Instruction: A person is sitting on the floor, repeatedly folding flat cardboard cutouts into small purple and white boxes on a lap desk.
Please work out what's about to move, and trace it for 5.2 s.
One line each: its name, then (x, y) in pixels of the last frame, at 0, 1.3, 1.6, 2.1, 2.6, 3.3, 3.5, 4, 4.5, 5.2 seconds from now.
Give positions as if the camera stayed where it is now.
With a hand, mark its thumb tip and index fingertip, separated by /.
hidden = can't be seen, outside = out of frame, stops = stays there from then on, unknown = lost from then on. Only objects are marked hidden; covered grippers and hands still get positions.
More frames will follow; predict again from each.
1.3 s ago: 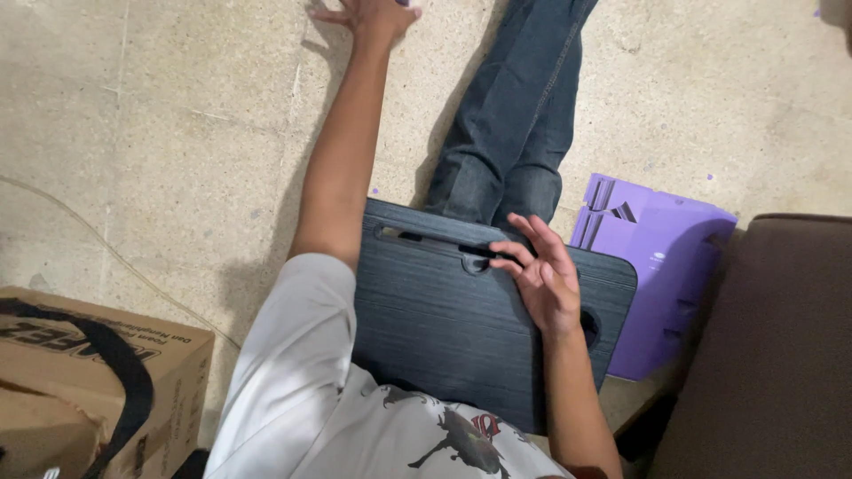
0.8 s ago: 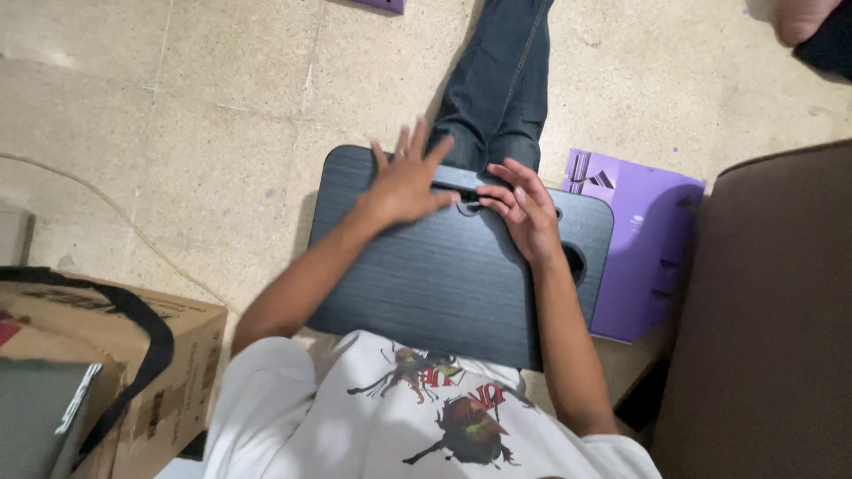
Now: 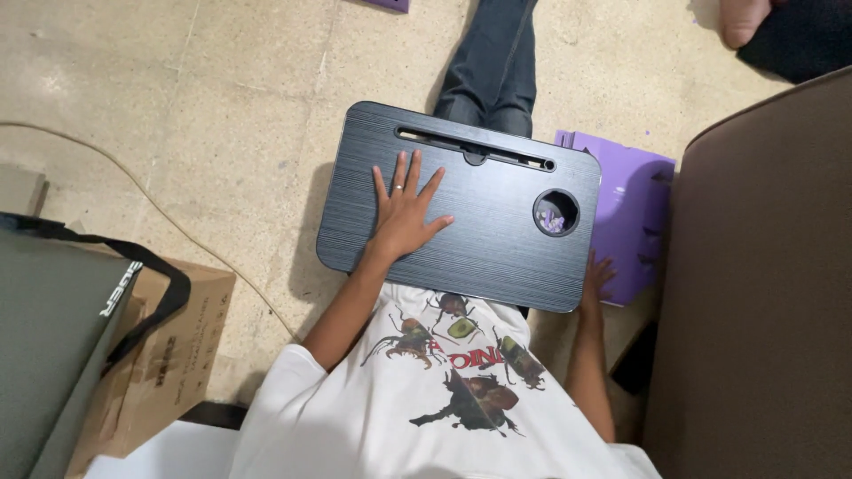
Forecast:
purple and white cardboard cutout: (626, 217) (625, 208) (622, 212) (669, 195) (694, 172) (462, 232) (474, 220) (460, 203) (452, 202) (450, 203)
left hand: (454, 218)/(443, 170) (451, 212)/(438, 169) (450, 213)/(437, 169) (453, 213)/(442, 170) (453, 212)/(442, 167) (364, 169)/(373, 153) (381, 196)/(379, 168) (460, 237)/(475, 217) (446, 200)/(442, 166) (472, 225)/(463, 180)
right hand: (583, 268)/(594, 244) (587, 268)/(587, 253) (598, 258)/(598, 257) (680, 246)/(679, 242) (735, 275)/(710, 253) (566, 219)/(572, 208) (598, 208)/(596, 197) (566, 225)/(545, 207) (482, 238)/(487, 213) (498, 252)/(480, 223)

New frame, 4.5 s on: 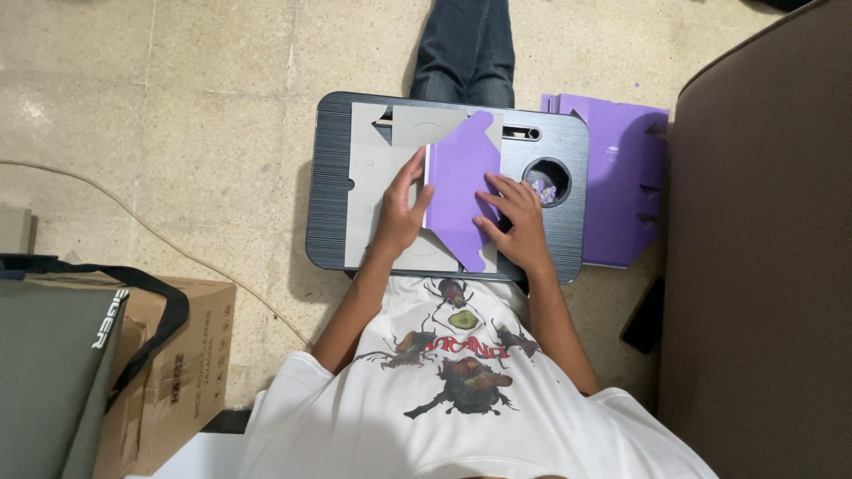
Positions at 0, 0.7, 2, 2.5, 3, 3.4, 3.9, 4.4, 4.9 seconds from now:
left hand: (432, 185)/(424, 150) (462, 207)/(447, 162) stops
right hand: (474, 219)/(477, 193) (492, 232)/(471, 205) (496, 214)/(485, 189) (496, 199)/(490, 176) (495, 179)/(501, 141) (492, 171)/(500, 134) (496, 156)/(501, 128) (495, 148)/(504, 135) (494, 146)/(504, 135)

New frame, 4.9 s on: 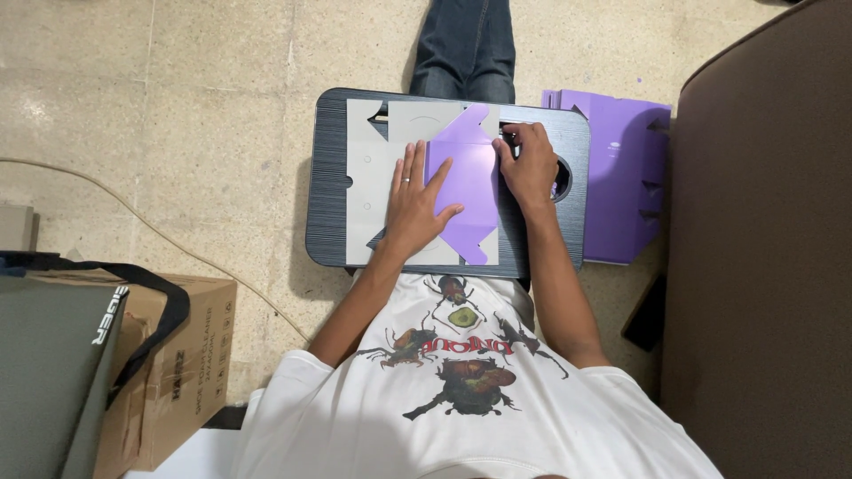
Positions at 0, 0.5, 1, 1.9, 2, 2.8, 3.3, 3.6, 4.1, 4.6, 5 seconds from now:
purple and white cardboard cutout: (434, 181) (434, 183) (435, 182) (447, 190) (444, 192) (420, 192) stops
right hand: (496, 143)/(505, 131) (497, 150)/(502, 131) (493, 179)/(494, 152) (489, 214)/(508, 176) (495, 212)/(502, 179) (434, 214)/(445, 175) (467, 238)/(464, 197) (467, 236)/(466, 207) (468, 229)/(476, 222) (469, 207)/(480, 206) (472, 170)/(485, 169)

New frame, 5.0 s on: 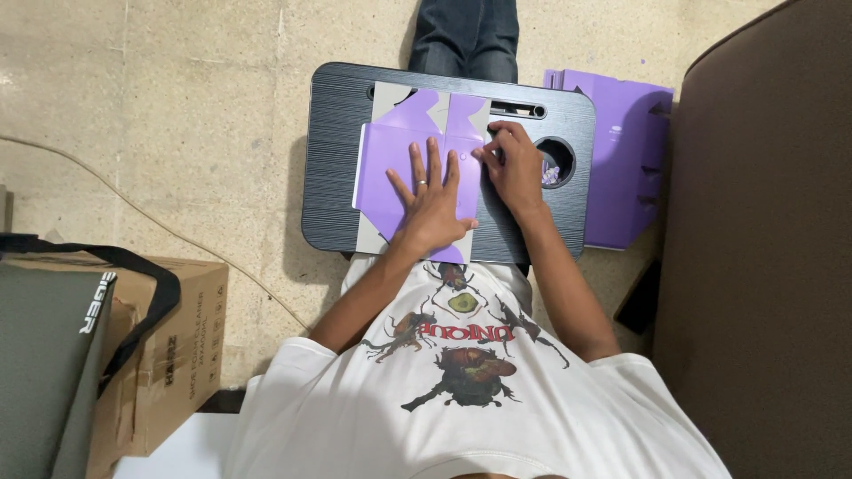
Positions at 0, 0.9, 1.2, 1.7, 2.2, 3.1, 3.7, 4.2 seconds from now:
purple and white cardboard cutout: (422, 170) (424, 168) (425, 168) (449, 187) (445, 181) (433, 163) (405, 170) (394, 169)
left hand: (474, 226)/(451, 155) (407, 172)/(364, 126) (415, 176)/(379, 133) (487, 229)/(471, 152) (463, 234)/(438, 143) (292, 186)/(325, 190) (468, 197)/(469, 166) (469, 196)/(459, 148)
right hand: (474, 151)/(487, 151) (469, 245)/(465, 220) (466, 244)/(461, 213) (484, 222)/(459, 205) (491, 249)/(463, 212) (577, 207)/(524, 171) (518, 199)/(506, 188) (463, 217)/(477, 187)

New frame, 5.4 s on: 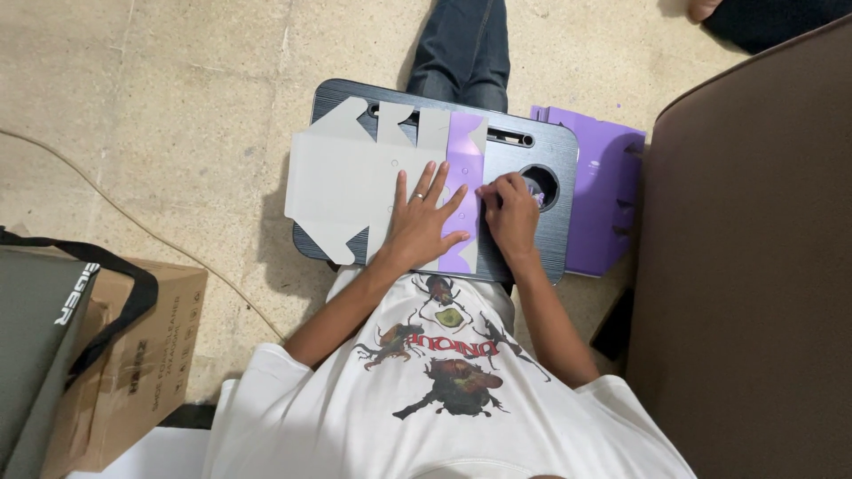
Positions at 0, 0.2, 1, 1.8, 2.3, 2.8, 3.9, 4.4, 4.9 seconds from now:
purple and white cardboard cutout: (389, 184) (389, 183) (386, 184) (418, 183) (449, 183) (450, 183) (432, 178) stops
left hand: (471, 235)/(466, 189) (470, 234)/(466, 189) (469, 230)/(465, 188) (506, 239)/(496, 193) (525, 250)/(530, 205) (525, 252)/(526, 208) (532, 217)/(512, 183) (501, 198)/(500, 181) (500, 203)/(500, 184)
right hand: (480, 190)/(485, 195) (481, 175)/(486, 182) (481, 179)/(481, 183) (547, 219)/(549, 222) (550, 221)/(555, 206) (531, 188)/(541, 185) (536, 193)/(545, 167) (505, 193)/(518, 167) (510, 188)/(516, 180)

